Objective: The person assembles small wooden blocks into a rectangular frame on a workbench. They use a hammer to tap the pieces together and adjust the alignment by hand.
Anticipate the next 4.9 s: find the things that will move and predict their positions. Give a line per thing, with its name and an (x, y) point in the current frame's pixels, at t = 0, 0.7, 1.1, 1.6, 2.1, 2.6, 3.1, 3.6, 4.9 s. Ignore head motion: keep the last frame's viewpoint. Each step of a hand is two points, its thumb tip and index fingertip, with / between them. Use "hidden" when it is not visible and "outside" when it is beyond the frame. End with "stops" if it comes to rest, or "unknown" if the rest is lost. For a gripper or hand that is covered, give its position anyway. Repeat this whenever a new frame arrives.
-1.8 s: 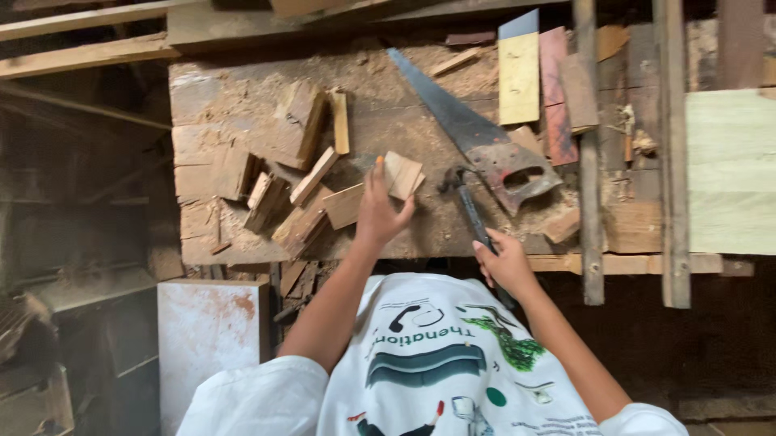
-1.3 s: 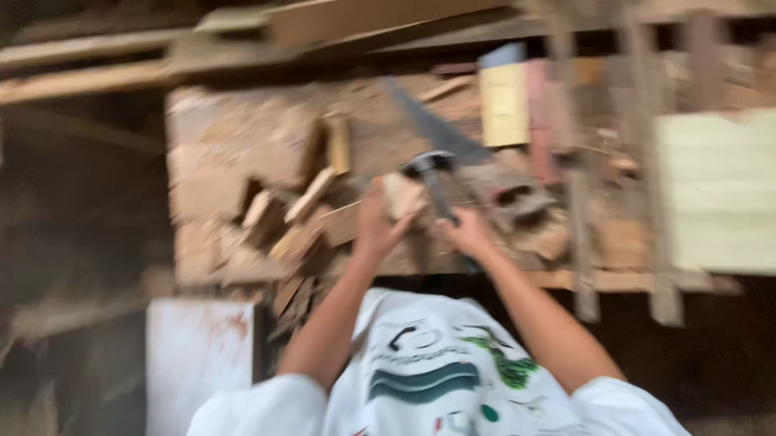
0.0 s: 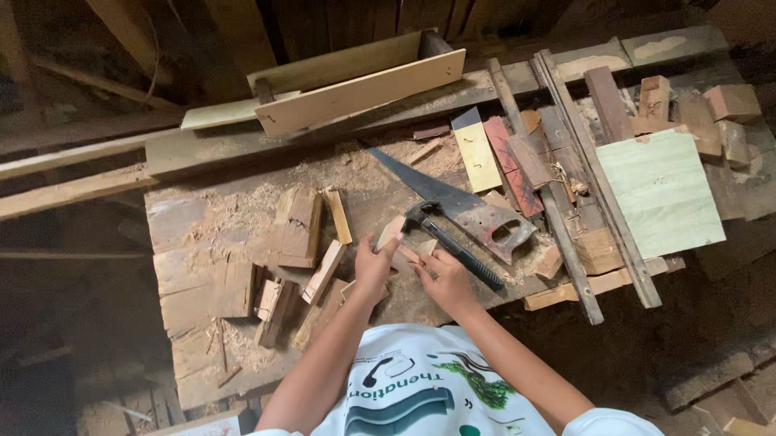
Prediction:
claw hammer with black handle: (449, 245) (449, 245) (449, 245) (449, 245) (446, 237) (444, 237) (477, 236) (468, 267) (461, 262)
small pale wood piece: (268, 299) (268, 299) (268, 299) (268, 299) (279, 292) (279, 266) (341, 231) stops
reddish-brown wooden block: (320, 315) (320, 315) (320, 315) (320, 315) (320, 315) (320, 315) (320, 315) (320, 315) (336, 298)
left hand: (398, 238)/(373, 234) (403, 239)/(372, 235) (397, 244)/(385, 237) (366, 239)/(348, 227) (296, 313)/(273, 284) (266, 269)/(265, 263) (331, 256)/(333, 246) (298, 331)/(275, 309) (332, 315)/(319, 321)
right hand: (414, 269)/(419, 258) (418, 266)/(424, 256) (420, 261)/(412, 267) (420, 264)/(415, 274) (459, 263)/(469, 247) (458, 264)/(468, 253) (473, 262)/(481, 272) (472, 286)/(478, 296) (464, 278)/(467, 289)

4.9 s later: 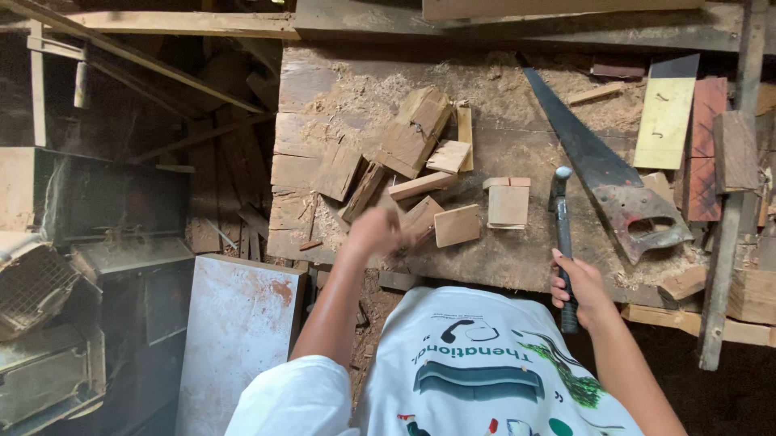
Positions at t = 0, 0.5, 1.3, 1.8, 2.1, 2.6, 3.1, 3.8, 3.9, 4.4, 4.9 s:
claw hammer with black handle: (563, 236) (579, 234) (447, 231) (445, 236) (443, 239) (444, 243) (437, 235) (396, 189) (396, 190) (395, 170) (407, 205)
reddish-brown wooden block: (417, 222) (406, 212) (400, 216) (403, 212) (402, 213) (406, 214) (403, 211) (391, 206) (391, 207) (404, 213) (393, 202)
left hand: (404, 235)/(390, 236) (390, 238)/(387, 232) (385, 200)/(383, 201) (384, 201)/(381, 201) (384, 200)/(380, 201) (385, 200)/(380, 200) (386, 200)/(379, 199) (381, 197)/(373, 192) (380, 197)/(370, 189) (376, 194)/(367, 189) (370, 198)/(357, 194)
right hand: (556, 254)/(554, 266) (564, 257)/(559, 272) (444, 257)/(459, 274) (445, 264)/(462, 282) (437, 261)/(454, 278) (444, 271)/(457, 287) (446, 274)/(454, 272) (386, 185)/(402, 197) (387, 175)/(402, 191) (378, 129)/(392, 155) (417, 226)/(422, 233)

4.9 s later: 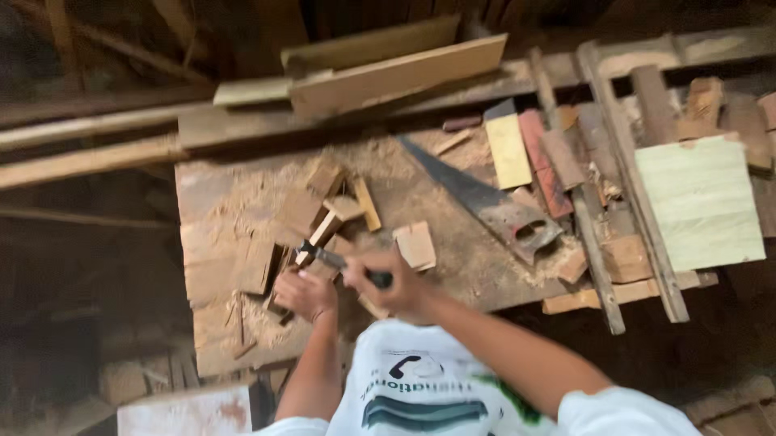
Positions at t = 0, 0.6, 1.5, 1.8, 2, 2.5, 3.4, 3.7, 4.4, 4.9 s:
claw hammer with black handle: (339, 262) (335, 250) (343, 278) (343, 273) (352, 261) (328, 245) (336, 233) (342, 253) (380, 289) (375, 258)
reddish-brown wooden block: (327, 264) (340, 263) (359, 261) (361, 260) (349, 266) (348, 265) (346, 263) (343, 270) stops
left hand: (306, 269)/(293, 270) (324, 264)/(315, 266) (330, 270)/(318, 267) (332, 268)/(321, 266) (333, 271)/(322, 268) (327, 268)/(319, 264) (326, 267)/(319, 269) (326, 268)/(317, 268) (322, 270)/(314, 267) (319, 268)/(314, 265)
right hand: (352, 275)/(358, 280) (318, 238)/(327, 249) (352, 295)/(362, 303) (345, 287)/(353, 297) (357, 263)/(363, 276) (304, 233)/(319, 247) (309, 189)/(324, 209) (319, 245)/(335, 248) (417, 333)/(410, 326) (393, 293)/(399, 294)

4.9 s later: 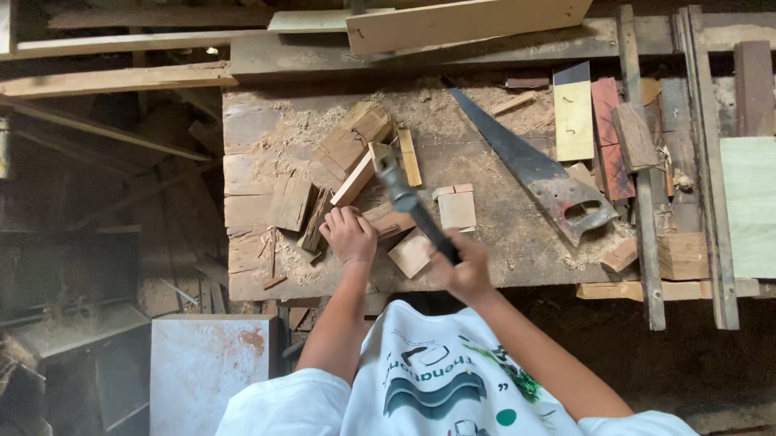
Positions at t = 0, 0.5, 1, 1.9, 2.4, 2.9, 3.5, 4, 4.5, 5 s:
claw hammer with black handle: (418, 212) (541, 205) (519, 185) (527, 184) stops
small joined wooden block frame: (456, 207) (456, 207) (499, 226) (596, 268) (620, 275) (628, 264) (643, 263) (663, 255) (700, 243) (651, 255)
left hand: (359, 215)/(355, 211) (458, 245)/(465, 187) (479, 215)/(479, 216) (530, 224)/(523, 223) (534, 242)/(542, 240) (543, 233)/(549, 249) (556, 250)/(547, 232) (574, 247)/(564, 216) (601, 255)/(587, 207) (585, 228)/(572, 221)
right hand: (433, 250)/(439, 251) (525, 243)/(532, 261) (527, 229)/(538, 235) (574, 249)/(564, 213) (587, 251)/(583, 232) (588, 239)/(587, 226) (601, 237)/(602, 220) (608, 238)/(609, 214) (617, 256)/(617, 202) (586, 240)/(579, 215)

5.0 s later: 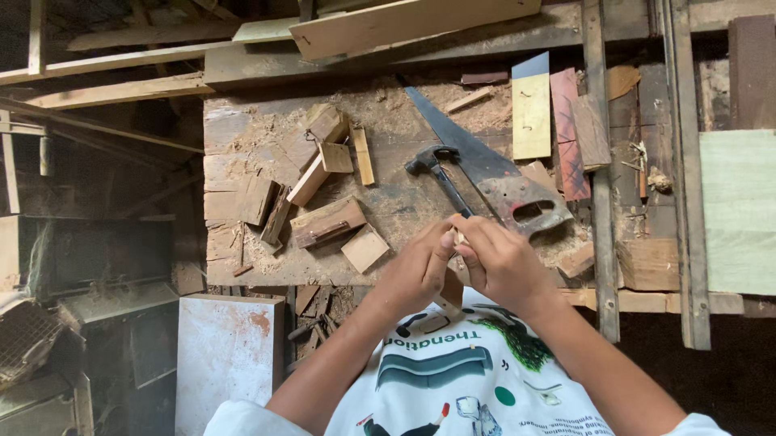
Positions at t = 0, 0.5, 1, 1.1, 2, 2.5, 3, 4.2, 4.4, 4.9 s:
claw hammer with black handle: (444, 182) (444, 182) (444, 182) (444, 182) (444, 182) (444, 182) (444, 182) (448, 187) (450, 186) (458, 212)
small joined wooden block frame: (451, 266) (443, 265) (448, 270) (447, 268) (451, 247) (439, 230) (434, 218) (417, 221) stops
left hand: (449, 233)/(461, 223) (436, 227)/(445, 247) (445, 233)/(459, 236) (445, 234)/(459, 237) (445, 235)/(451, 207) (401, 205)/(421, 175) (421, 255)/(413, 188) (425, 243)/(409, 202) (426, 243)/(405, 205) (426, 240)/(397, 202)
right hand: (460, 244)/(455, 217) (447, 233)/(443, 219) (456, 250)/(452, 222) (457, 250)/(453, 221) (454, 242)/(455, 204) (467, 209)/(446, 203) (459, 199)/(436, 206) (467, 226)/(477, 212) (471, 223)/(483, 210) (481, 238)/(482, 258)

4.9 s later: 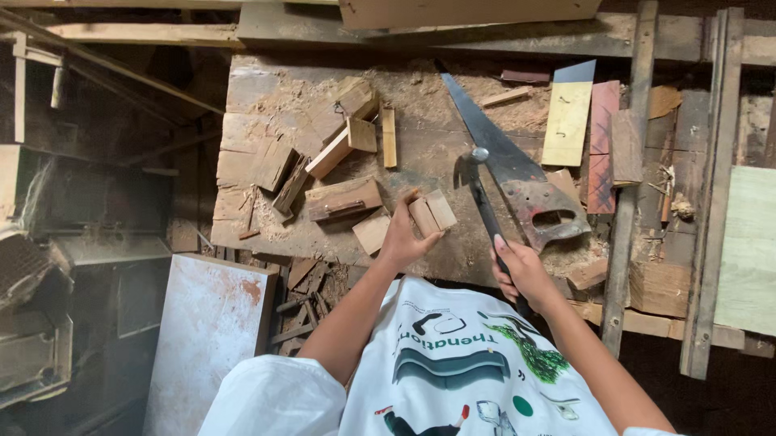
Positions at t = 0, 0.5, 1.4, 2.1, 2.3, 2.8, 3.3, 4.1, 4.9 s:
claw hammer with black handle: (485, 212) (455, 225) (467, 194) (444, 196) (436, 195) (438, 210) (441, 206) (464, 207) (464, 207)
small joined wooden block frame: (432, 213) (428, 217) (415, 197) (415, 189) (410, 192) (414, 198) (414, 195) (445, 197) (472, 181)
reddish-brown wooden block: (343, 199) (343, 199) (343, 199) (343, 199) (343, 199) (343, 199) (343, 199) (343, 199) (365, 178)
left hand: (440, 236)/(416, 195) (436, 236)/(416, 195) (432, 214)/(401, 179) (429, 209)/(400, 176) (429, 209)/(400, 177) (428, 209)/(398, 174) (430, 208)/(402, 179) (411, 181)/(423, 191) (371, 178)/(367, 160)
right hand: (498, 243)/(495, 262) (476, 250)/(480, 273) (485, 227)/(502, 221) (476, 239)/(476, 212) (471, 235)/(473, 207) (470, 241)/(468, 214) (468, 239)/(470, 213) (454, 231)/(471, 171) (476, 194)/(491, 178)

